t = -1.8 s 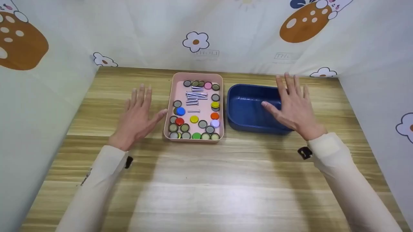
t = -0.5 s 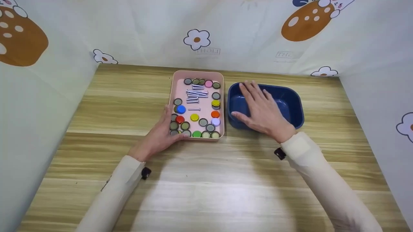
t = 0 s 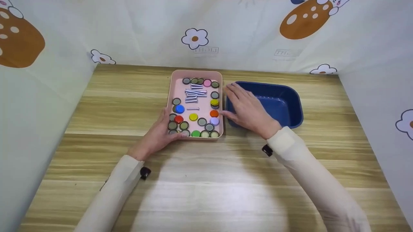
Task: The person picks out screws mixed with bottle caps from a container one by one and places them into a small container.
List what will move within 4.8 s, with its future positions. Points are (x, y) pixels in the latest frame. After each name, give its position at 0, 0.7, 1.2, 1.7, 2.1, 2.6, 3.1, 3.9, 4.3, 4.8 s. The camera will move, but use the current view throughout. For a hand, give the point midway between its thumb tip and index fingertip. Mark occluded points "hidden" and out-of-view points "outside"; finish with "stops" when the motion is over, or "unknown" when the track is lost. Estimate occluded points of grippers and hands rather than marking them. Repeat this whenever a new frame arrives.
right hand: (219, 102) (210, 104) (204, 105) (197, 104) (193, 106) (193, 107) (192, 108) (190, 109) (190, 110) (193, 108)

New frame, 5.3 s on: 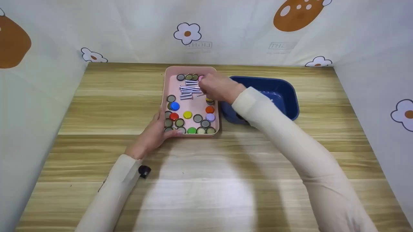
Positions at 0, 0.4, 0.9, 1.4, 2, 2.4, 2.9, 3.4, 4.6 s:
thin silver screw: (201, 95) (213, 91) (224, 89) (231, 87) (231, 88) (232, 93) (233, 94) stops
right hand: (201, 96) (211, 93) (226, 90) (232, 89) (234, 90) (233, 93) (235, 93) (235, 93) (232, 85)

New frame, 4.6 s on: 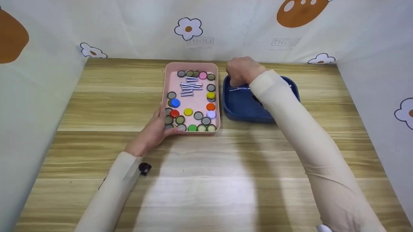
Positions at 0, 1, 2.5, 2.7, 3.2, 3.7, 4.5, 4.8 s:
right hand: (233, 82) (200, 84) (188, 96) stops

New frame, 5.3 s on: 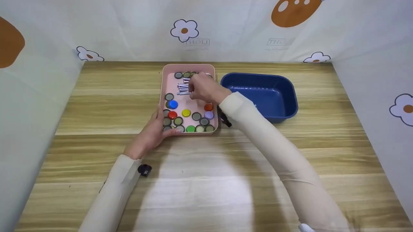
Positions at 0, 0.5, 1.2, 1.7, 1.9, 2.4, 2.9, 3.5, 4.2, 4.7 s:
thick silver screw: (185, 94) (192, 92) (210, 89) (222, 87) (226, 87) (235, 87) (241, 87) (244, 89) (246, 90) (248, 91)
right hand: (187, 96) (194, 95) (211, 92) (224, 91) (229, 91) (237, 89) (242, 89) (248, 90) (251, 87) (250, 86)

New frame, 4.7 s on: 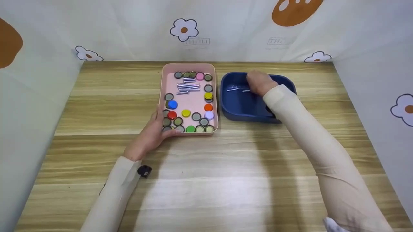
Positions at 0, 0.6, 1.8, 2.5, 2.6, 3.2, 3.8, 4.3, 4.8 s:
right hand: (250, 86) (252, 87) (242, 81) (229, 81) (227, 81) (208, 85) (197, 89) (190, 92) (186, 91)

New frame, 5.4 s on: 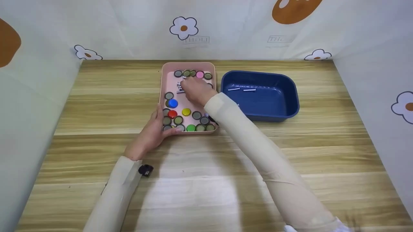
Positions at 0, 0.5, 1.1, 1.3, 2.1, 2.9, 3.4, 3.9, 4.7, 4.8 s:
thick silver screw: (183, 92) (183, 92) (182, 93) (182, 93) (182, 97) (188, 92) (196, 85) (213, 80) (234, 80) (237, 81)
right hand: (182, 92) (182, 91) (181, 92) (182, 92) (180, 94) (187, 91) (194, 85) (211, 83) (237, 82) (239, 82)

